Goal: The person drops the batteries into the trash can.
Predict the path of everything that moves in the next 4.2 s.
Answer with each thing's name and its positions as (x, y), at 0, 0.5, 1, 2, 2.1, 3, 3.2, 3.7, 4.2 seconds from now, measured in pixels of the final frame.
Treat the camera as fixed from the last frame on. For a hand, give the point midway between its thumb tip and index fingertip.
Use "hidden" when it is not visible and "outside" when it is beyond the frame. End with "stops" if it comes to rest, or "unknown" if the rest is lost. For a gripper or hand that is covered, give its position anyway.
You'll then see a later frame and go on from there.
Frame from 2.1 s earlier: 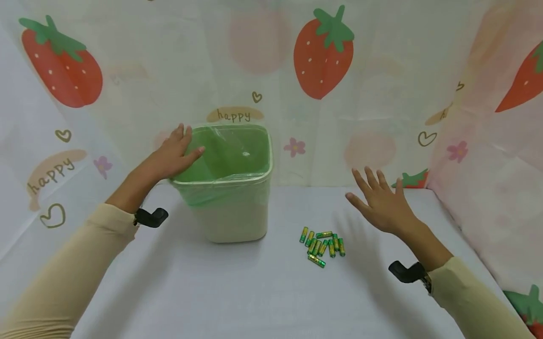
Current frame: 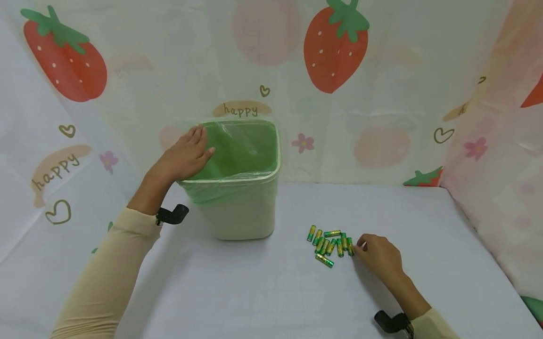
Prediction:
green and gold battery: (350, 247) (350, 245) (352, 242) (344, 210) (342, 207) (327, 177) (321, 167) (298, 142) (270, 133)
right hand: (346, 244) (344, 248) (347, 244) (343, 213) (341, 210) (328, 180) (323, 170) (300, 145) (274, 134)

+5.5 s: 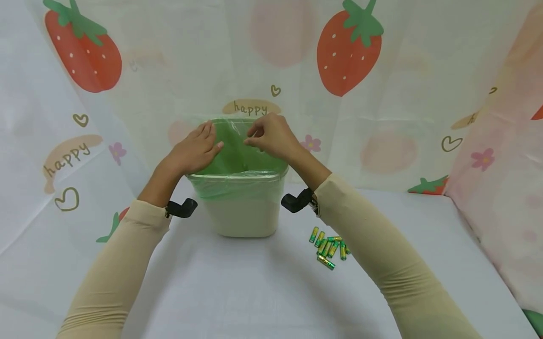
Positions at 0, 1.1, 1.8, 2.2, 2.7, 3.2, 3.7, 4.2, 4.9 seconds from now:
right hand: (245, 142) (272, 147) (295, 165) (303, 182) (316, 199) (327, 215) (335, 226) (340, 233) (343, 236)

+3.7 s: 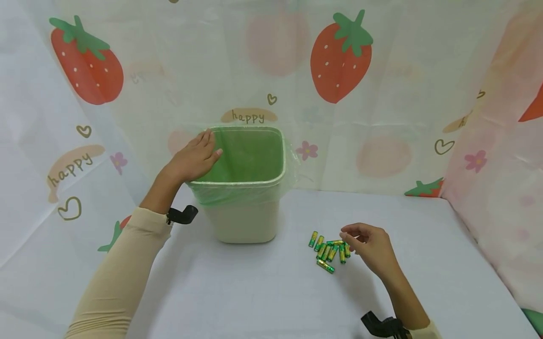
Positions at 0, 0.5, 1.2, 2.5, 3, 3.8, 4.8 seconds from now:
green and gold battery: (347, 250) (347, 250) (347, 250) (347, 247) (347, 248) (351, 246) (343, 229)
right hand: (333, 229) (338, 236) (341, 240) (341, 246) (342, 248) (346, 244) (337, 225)

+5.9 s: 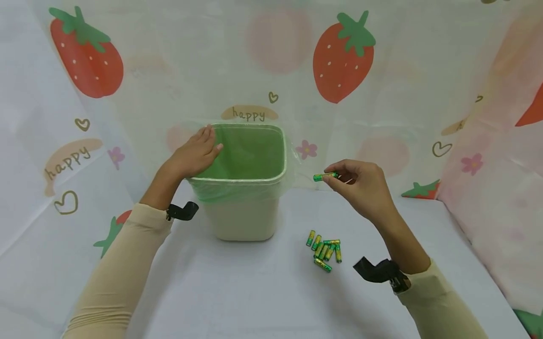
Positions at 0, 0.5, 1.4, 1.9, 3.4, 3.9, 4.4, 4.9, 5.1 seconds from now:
green and gold battery: (324, 176) (303, 155) (263, 147) (249, 149) hidden hidden hidden hidden hidden
right hand: (317, 177) (296, 155) (259, 145) (246, 149) (278, 159) (295, 175) (308, 195) (319, 211) (324, 218)

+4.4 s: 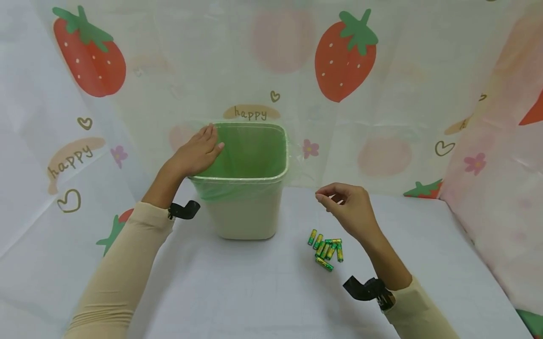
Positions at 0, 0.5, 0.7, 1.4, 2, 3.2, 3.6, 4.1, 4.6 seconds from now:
green and gold battery: (339, 252) (339, 252) (339, 252) (339, 252) (339, 252) (340, 250) (343, 247) (343, 246) (343, 242)
right hand: (310, 195) (321, 210) (326, 217) (333, 229) (335, 238) (334, 251) (337, 249) (337, 245) (336, 239)

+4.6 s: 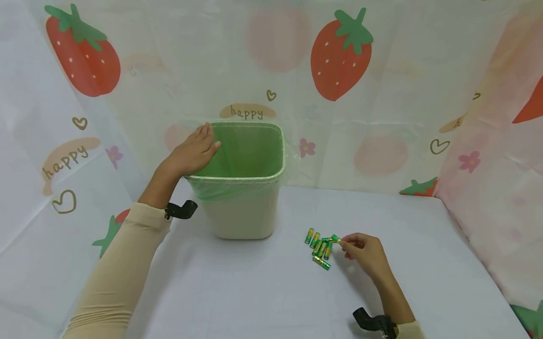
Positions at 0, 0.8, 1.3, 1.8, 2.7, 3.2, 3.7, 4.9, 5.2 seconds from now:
green and gold battery: (339, 240) (329, 231) (324, 215) (317, 195) (289, 164) (269, 160) (253, 161) (239, 162) (238, 165)
right hand: (333, 237) (324, 228) (320, 214) (315, 196) (290, 165) (270, 160) (252, 157) (238, 158) (236, 158)

